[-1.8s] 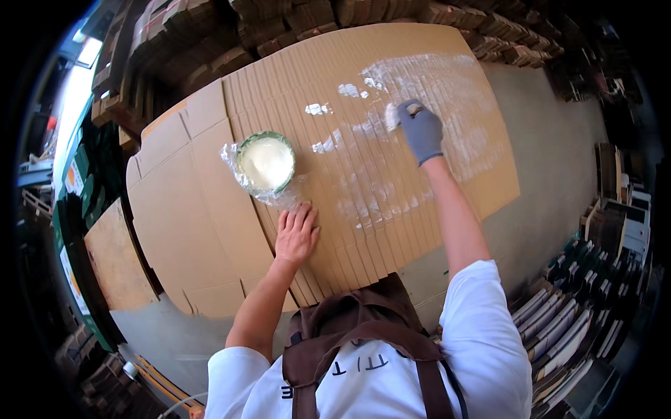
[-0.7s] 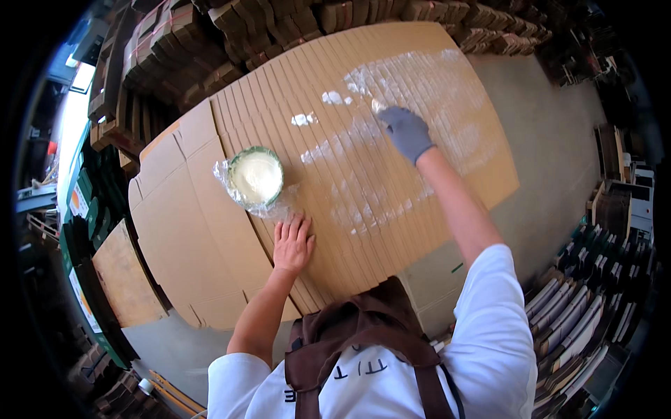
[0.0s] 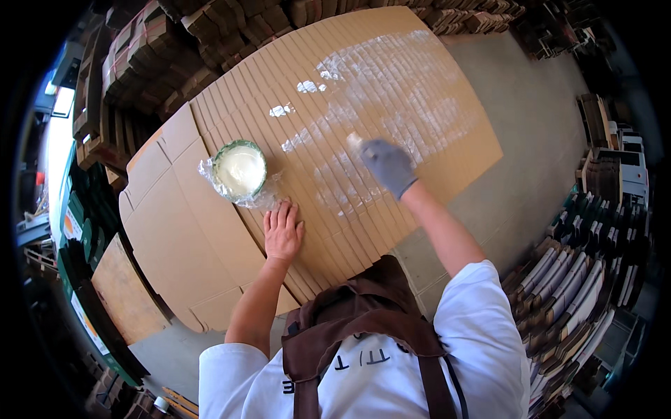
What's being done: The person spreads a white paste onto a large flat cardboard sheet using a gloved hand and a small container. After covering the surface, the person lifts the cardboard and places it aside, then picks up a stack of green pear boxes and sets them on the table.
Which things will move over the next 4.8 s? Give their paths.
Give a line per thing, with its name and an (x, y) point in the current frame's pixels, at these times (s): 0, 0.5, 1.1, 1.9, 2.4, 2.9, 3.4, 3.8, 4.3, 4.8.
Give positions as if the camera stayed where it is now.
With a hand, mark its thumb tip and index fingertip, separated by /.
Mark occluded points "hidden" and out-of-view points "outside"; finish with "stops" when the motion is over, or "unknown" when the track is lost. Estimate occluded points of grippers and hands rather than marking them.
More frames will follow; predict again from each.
wooden-handled paste brush: (360, 145) (346, 179) (398, 168) (451, 150) (394, 157) (395, 133) (306, 156) (282, 132) (327, 69) (317, 71)
right hand: (365, 155)/(365, 153) (366, 174)/(363, 169) (402, 179)/(394, 173) (452, 160)/(448, 156) (408, 168)/(403, 163) (393, 130)/(396, 135) (323, 163)/(317, 160) (304, 135)/(291, 128) (336, 83)/(325, 74) (320, 62)/(320, 62)

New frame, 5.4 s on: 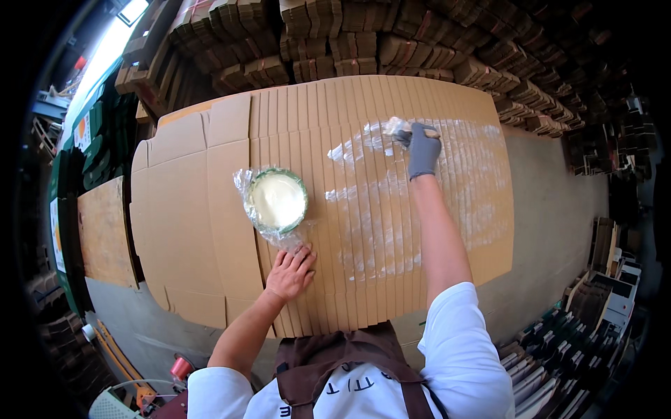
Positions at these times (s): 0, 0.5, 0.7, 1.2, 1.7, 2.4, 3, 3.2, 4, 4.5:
wooden-handled paste brush: (405, 128) (421, 132) (327, 159) (377, 131) (332, 145) (392, 125) (417, 146) (409, 151) (426, 150) (358, 162)
right hand: (415, 122)/(411, 124) (426, 127)/(423, 130) (341, 148)/(342, 151) (378, 123)/(378, 130) (343, 166)/(335, 157) (390, 141)/(385, 134) (409, 166)/(407, 156) (416, 166)/(413, 156) (418, 161)/(417, 158) (356, 167)/(357, 164)

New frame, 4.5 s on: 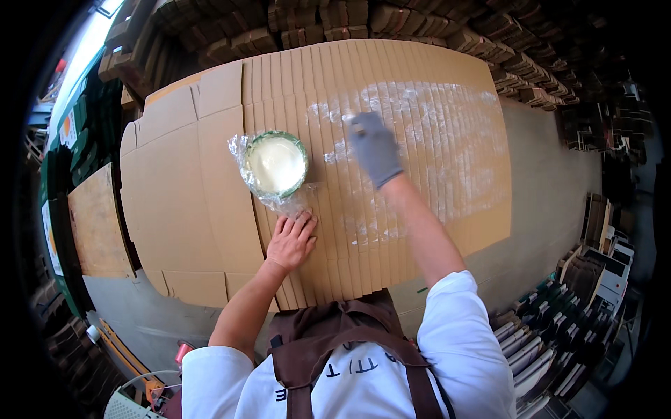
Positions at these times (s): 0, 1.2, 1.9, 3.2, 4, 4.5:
wooden-handled paste brush: (353, 124) (413, 98) (440, 93) (453, 95) (490, 99) (496, 100)
left hand: (314, 239)/(314, 218) (314, 219)/(312, 201) (305, 224)/(304, 207) (299, 228)/(298, 209) (295, 228)/(295, 211) (295, 227)/(293, 211)
right hand: (351, 128)/(352, 126) (414, 90)/(417, 98) (440, 109)/(438, 102) (460, 90)/(455, 93) (488, 110)/(488, 102) (495, 109)/(495, 100)

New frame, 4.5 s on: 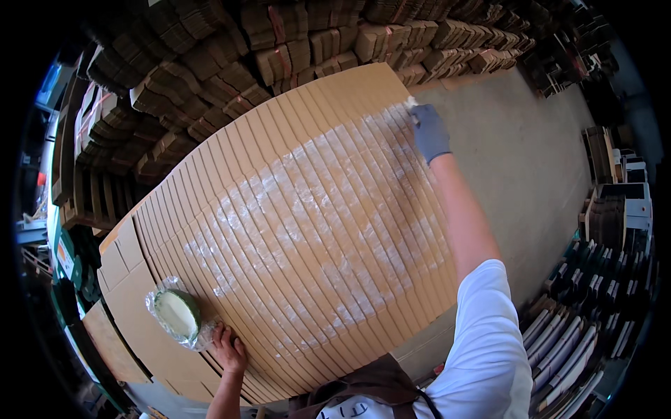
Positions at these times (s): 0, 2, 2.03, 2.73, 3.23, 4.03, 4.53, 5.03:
wooden-handled paste brush: (412, 108) (395, 117) (388, 118) (335, 196) (318, 212) (342, 262) (370, 304) (370, 326)
left hand: (236, 339)/(228, 328) (237, 338)/(228, 325) (237, 338)/(228, 325) (242, 333)/(232, 320) (247, 330)/(236, 316) unknown
right hand: (416, 121)/(411, 109) (396, 134)/(392, 123) (387, 139)/(383, 128) (345, 218)/(335, 209) (326, 224)/(324, 216) (339, 278)/(339, 275) (364, 317)/(362, 312) (373, 337)/(373, 329)

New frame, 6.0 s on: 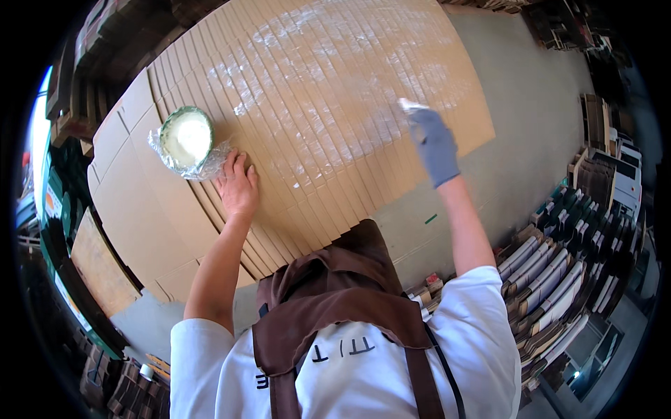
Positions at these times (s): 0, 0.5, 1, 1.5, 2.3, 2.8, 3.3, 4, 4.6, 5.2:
green paste container with plastic wrap: (187, 138) (187, 138) (187, 138) (187, 138) (187, 138) (186, 139) (181, 142) (187, 142) (231, 170) (388, 271)
wooden-handled paste brush: (413, 111) (378, 93) (351, 71) (294, 78) (326, 115) (222, 134) (191, 128) (205, 120) (284, 152) (431, 286)
left hand: (250, 169)/(241, 155) (254, 170)/(245, 154) (256, 170)/(247, 155) (258, 172)/(249, 155) (259, 166)/(251, 151) (201, 158)/(193, 148) (208, 155)/(196, 141) (211, 155)/(198, 137) (246, 189)/(230, 154) (368, 270)/(364, 235)
right hand: (414, 132)/(409, 121) (383, 108)/(376, 100) (355, 79)/(353, 70) (307, 89)/(301, 79) (329, 113)/(329, 107) (229, 127)/(231, 116) (186, 131)/(192, 123) (210, 109)/(210, 107) (303, 145)/(302, 135) (450, 301)/(447, 288)

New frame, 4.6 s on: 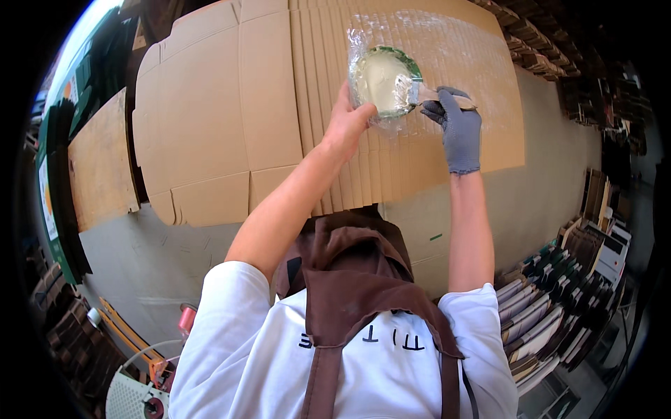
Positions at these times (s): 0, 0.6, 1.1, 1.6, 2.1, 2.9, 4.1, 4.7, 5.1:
green paste container with plastic wrap: (387, 82) (474, 194) (496, 271) (476, 273) (473, 267) (468, 263) (362, 149) (356, 136) hidden
wooden-handled paste brush: (421, 94) (503, 230) (515, 308) (482, 299) (483, 285) (487, 284) (399, 222) (404, 237) (442, 238)
left hand: (375, 108)/(357, 80) (452, 213)/(451, 184) (476, 279)/(483, 260) (459, 282)/(465, 257) (457, 279)/(463, 249) (455, 277)/(458, 249) (358, 161)/(360, 155) (336, 172)/(335, 171) (372, 254)/(367, 257)
right hand: (445, 94)/(440, 89) (512, 248)/(510, 237) (513, 325)/(515, 316) (478, 307)/(482, 303) (486, 304)/(486, 296) (493, 302)/(492, 294) (409, 232)/(405, 226) (411, 247)/(408, 242) (449, 255)/(447, 248)

